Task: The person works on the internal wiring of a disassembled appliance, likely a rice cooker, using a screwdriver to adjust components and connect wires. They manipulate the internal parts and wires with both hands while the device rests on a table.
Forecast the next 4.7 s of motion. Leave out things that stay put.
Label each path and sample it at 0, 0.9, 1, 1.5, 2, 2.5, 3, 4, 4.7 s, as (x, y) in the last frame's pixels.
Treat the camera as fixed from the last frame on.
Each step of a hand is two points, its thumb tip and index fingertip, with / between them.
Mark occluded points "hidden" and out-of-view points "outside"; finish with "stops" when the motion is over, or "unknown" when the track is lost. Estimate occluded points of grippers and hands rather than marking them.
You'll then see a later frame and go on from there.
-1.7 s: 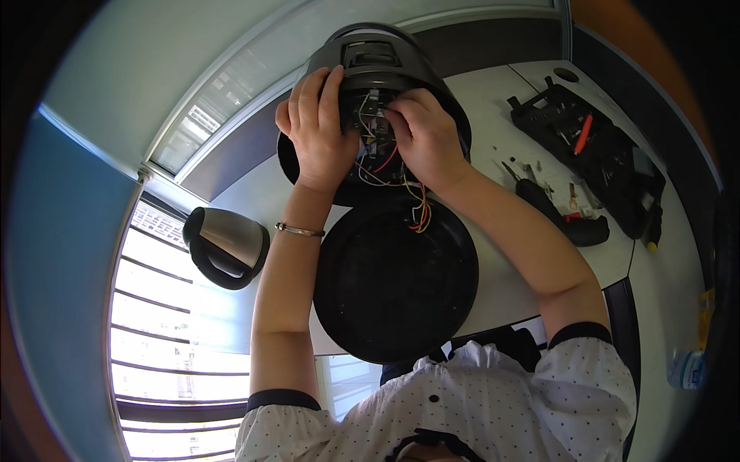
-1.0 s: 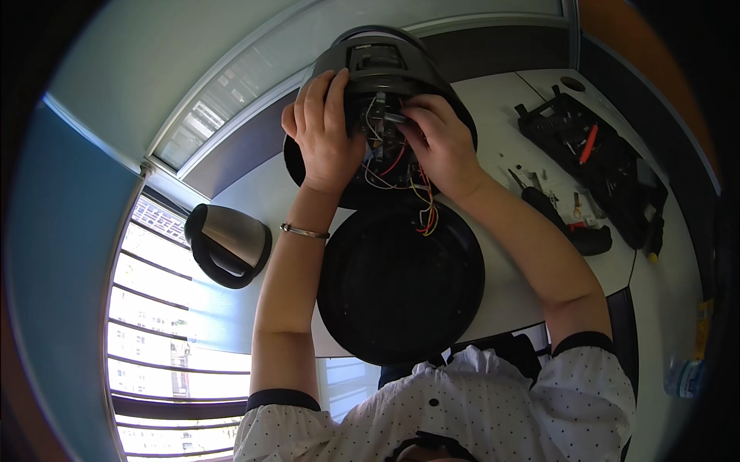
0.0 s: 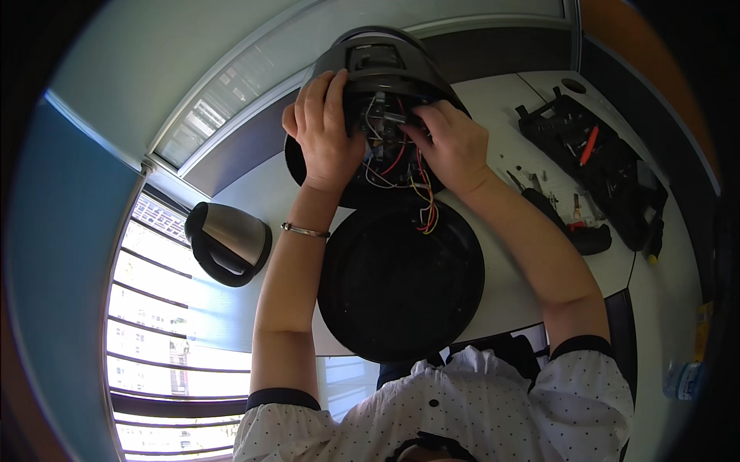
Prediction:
black rice cooker body: (380, 117) (381, 117) (380, 117) (386, 115) (384, 115) (380, 115) (374, 117) (367, 123) (367, 121)
left hand: (354, 118)/(344, 71) (355, 117)/(352, 69) (355, 117)/(352, 69) (364, 117)/(349, 70) (361, 116)/(350, 70) (357, 114)/(354, 69) (369, 110)/(352, 69) (367, 123)/(368, 63) (357, 114)/(368, 63)
right hand: (409, 127)/(418, 112) (404, 122)/(405, 106) (404, 121)/(407, 104) (402, 122)/(412, 102) (411, 115)/(420, 107) (418, 112)/(422, 103) (407, 124)/(405, 108) (412, 116)/(411, 111) (411, 116)/(413, 113)

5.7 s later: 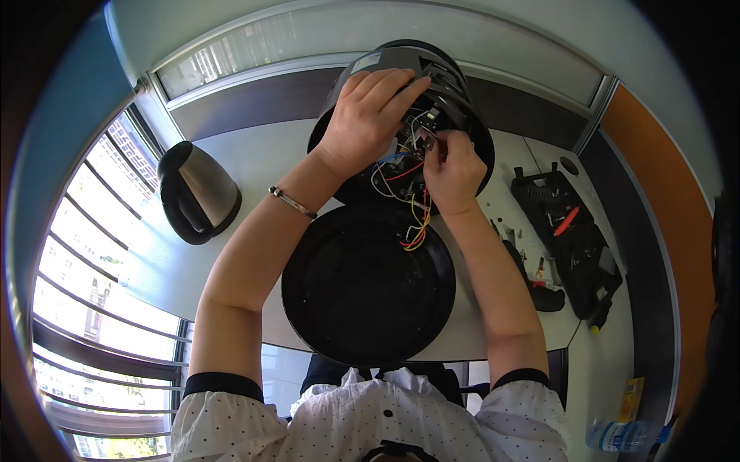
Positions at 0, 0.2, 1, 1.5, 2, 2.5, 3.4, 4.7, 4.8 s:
left hand: (397, 121)/(427, 82) (397, 121)/(427, 81) (393, 121)/(425, 80) (391, 117)/(422, 79) (389, 121)/(424, 80) (391, 118)/(425, 79) (412, 93)/(428, 74) stops

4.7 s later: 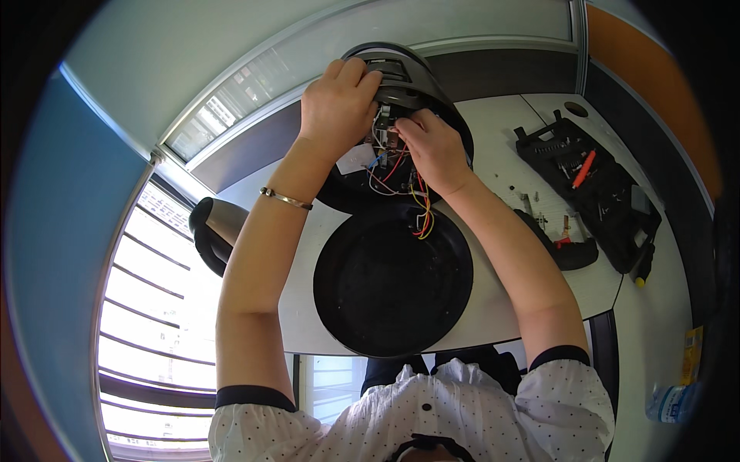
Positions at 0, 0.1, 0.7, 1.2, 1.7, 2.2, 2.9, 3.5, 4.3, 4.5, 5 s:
left hand: (371, 98)/(376, 81) (371, 99)/(376, 80) (372, 137)/(379, 75) (363, 126)/(376, 77) (360, 122)/(373, 78) (371, 126)/(375, 77) (367, 126)/(369, 79) stops
right hand: (401, 134)/(399, 127) (401, 134)/(399, 127) (400, 129)/(400, 121) (403, 127)/(403, 122) (402, 127)/(403, 121) (397, 126)/(400, 118) (398, 128)/(402, 115) (398, 129)/(406, 114) (397, 130)/(405, 118) (399, 129)/(406, 118) (395, 128)/(401, 112)

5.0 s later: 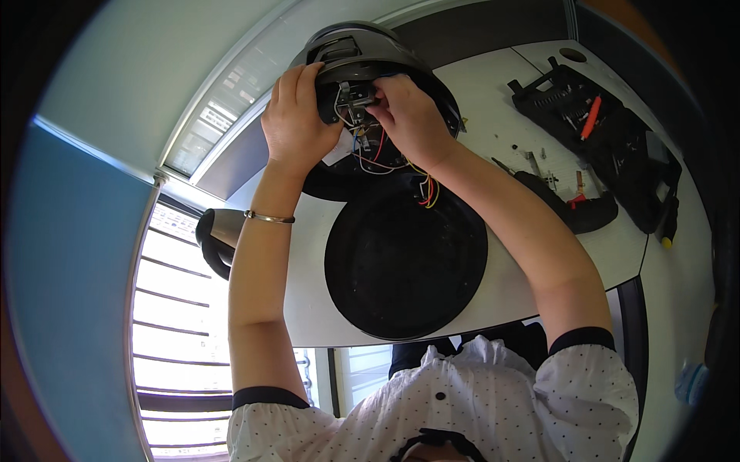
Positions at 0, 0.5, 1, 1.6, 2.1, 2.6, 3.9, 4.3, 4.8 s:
black rice cooker body: (370, 112) (367, 107) (360, 107) (347, 106) (340, 109) (346, 114) (341, 128) stops
left hand: (340, 105)/(322, 63) (340, 104)/(323, 64) (339, 104)/(322, 64) (337, 106)/(321, 65) (337, 103)/(317, 66) (334, 106)/(317, 65) (334, 112)/(310, 70) (339, 114)/(307, 68) (337, 113)/(304, 73)
right hand: (373, 103)/(374, 86) (372, 104)/(375, 88) (372, 101)/(378, 83) (375, 105)/(385, 94) (363, 81)/(346, 55) (379, 100)/(352, 53) (369, 95)/(344, 57) stops

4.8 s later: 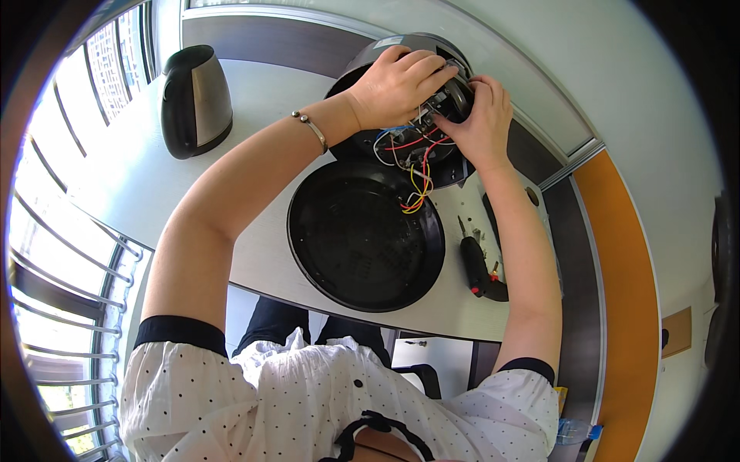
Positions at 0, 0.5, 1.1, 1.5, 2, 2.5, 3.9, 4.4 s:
left hand: (417, 102)/(456, 70) (415, 107)/(454, 77) (422, 99)/(412, 104) (429, 98)/(418, 102) (425, 98)/(422, 98) (415, 115)/(415, 96) (385, 100)/(380, 93) (386, 103)/(384, 98)

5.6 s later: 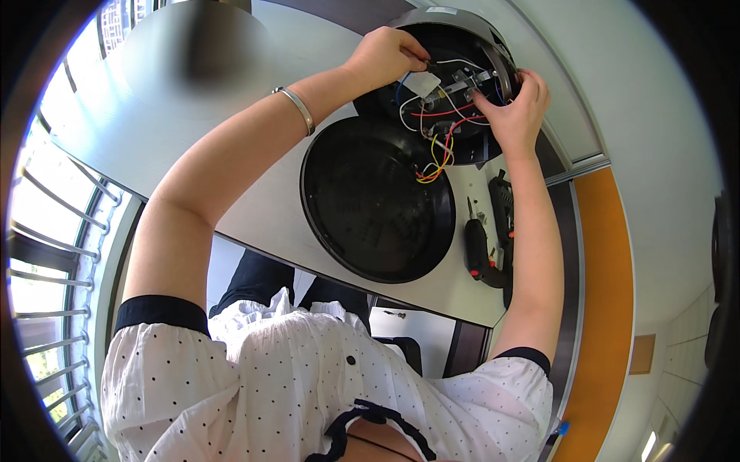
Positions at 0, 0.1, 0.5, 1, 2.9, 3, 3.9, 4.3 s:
round black base cover: (378, 200) (378, 200) (378, 200) (376, 199) (371, 181) (373, 180) (362, 194) (356, 195)
left hand: (421, 66)/(423, 59) (421, 66)/(424, 59) (407, 127)/(412, 108) (319, 254)/(320, 253) (302, 193)/(319, 184) (305, 192)/(323, 182) (307, 248)/(325, 238) (301, 254)/(315, 251)

